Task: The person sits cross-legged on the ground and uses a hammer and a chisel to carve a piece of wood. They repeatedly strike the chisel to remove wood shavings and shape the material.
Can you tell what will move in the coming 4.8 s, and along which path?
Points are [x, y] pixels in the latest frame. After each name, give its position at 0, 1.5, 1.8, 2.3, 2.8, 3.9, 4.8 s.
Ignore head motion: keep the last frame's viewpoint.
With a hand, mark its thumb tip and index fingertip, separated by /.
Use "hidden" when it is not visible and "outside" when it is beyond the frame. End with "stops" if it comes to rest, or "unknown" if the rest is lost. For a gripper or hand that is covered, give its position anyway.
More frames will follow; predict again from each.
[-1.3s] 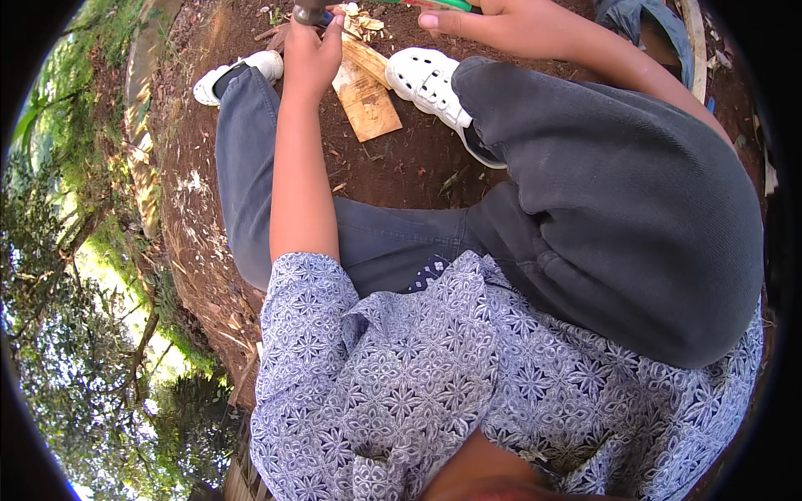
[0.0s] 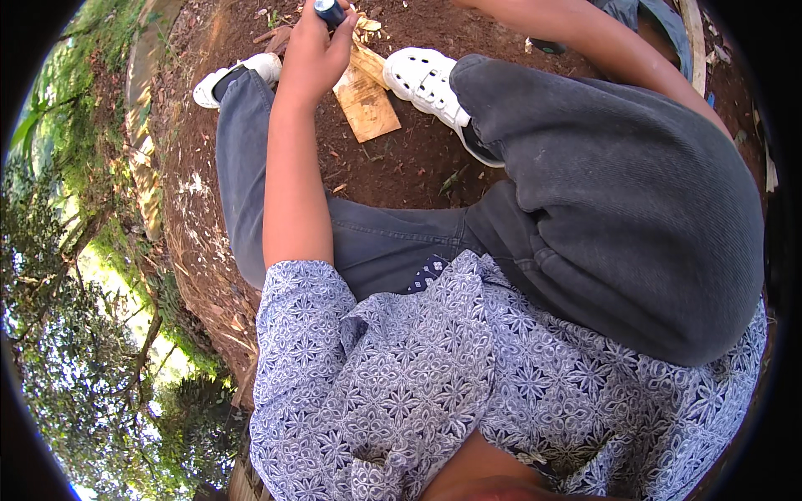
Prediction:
chisel with blue handle: [332, 16] [402, 37] [496, 35] [527, 16] outside [368, 88] [355, 79]
small carved piece of wood: [367, 61] [367, 61] [367, 61] [346, 52] [334, 110] [338, 121] [338, 121]
left hand: [349, 16]/[341, 7] [400, 30]/[382, 14] [489, 87]/[506, 36] [379, 58]/[341, 69] [340, 102]/[341, 102] [348, 98]/[360, 98] [359, 95]/[367, 113]
right hand: outside [471, 39]/[456, 48] [493, 16]/[474, 26] [519, 25]/[515, 17] outside [391, 95]/[376, 75] [377, 70]/[394, 68]

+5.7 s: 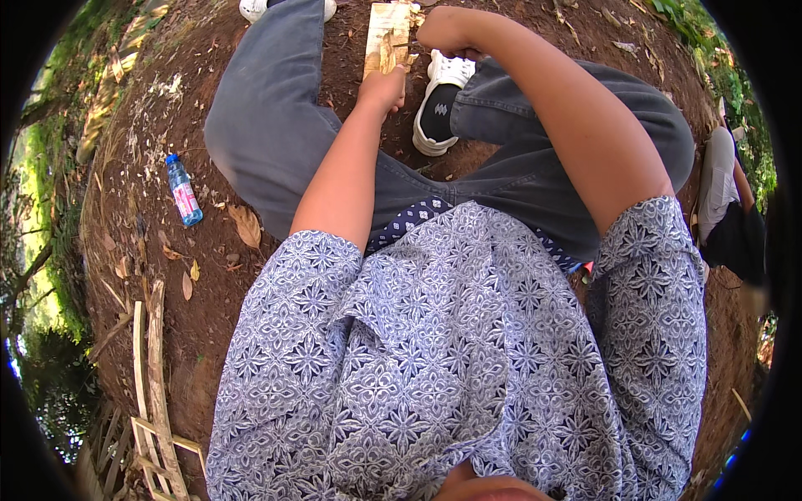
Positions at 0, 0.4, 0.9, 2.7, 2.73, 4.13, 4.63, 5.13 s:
chisel with blue handle: [412, 44] [416, 45] [409, 46] [425, 27] [426, 30] [424, 33] [432, 29] [418, 31]
left hand: [401, 67]/[397, 86] [405, 69]/[404, 84] [396, 70]/[398, 78] [382, 92]/[367, 68] [383, 91]/[368, 67] [375, 80]/[380, 57] [385, 75]/[377, 57] [388, 73]/[379, 56]
right hand: [417, 40]/[428, 52] [431, 48]/[425, 43] [428, 49]/[425, 51] [444, 28]/[436, 15] [442, 28]/[434, 17] [432, 19]/[432, 14] [447, 21]/[443, 14] [431, 19]/[427, 16]

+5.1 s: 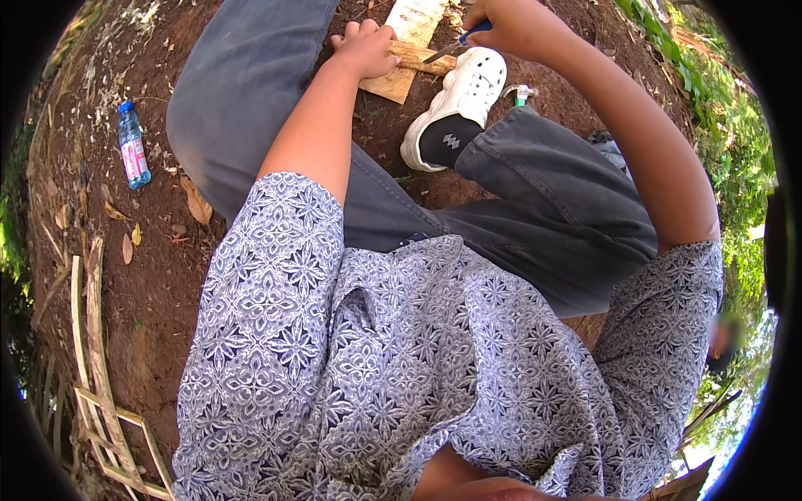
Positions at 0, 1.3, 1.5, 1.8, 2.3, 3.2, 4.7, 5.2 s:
chisel with blue handle: [459, 41] [458, 41] [449, 38] [446, 39] [473, 37] [469, 42] [480, 42] [465, 48]
left hand: [394, 60]/[390, 37] [393, 53]/[388, 35] [392, 51]/[386, 36] [394, 53]/[387, 36] [394, 51]/[390, 39] [394, 50]/[390, 36] [395, 43]/[385, 37] [395, 43]/[384, 38]
right hand: [481, 37]/[476, 28] [481, 38]/[479, 32] [467, 29]/[466, 26] [460, 20]/[465, 16] [495, 36]/[498, 33] [489, 28]/[493, 29] [496, 34]/[497, 28] [485, 29]/[488, 26]

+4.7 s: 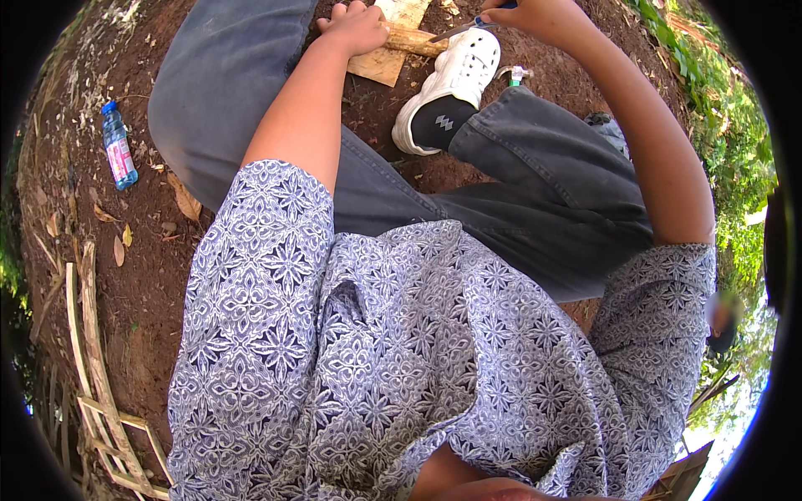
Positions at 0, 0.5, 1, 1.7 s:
chisel with blue handle: [474, 23] [458, 28] [479, 29] [477, 32]

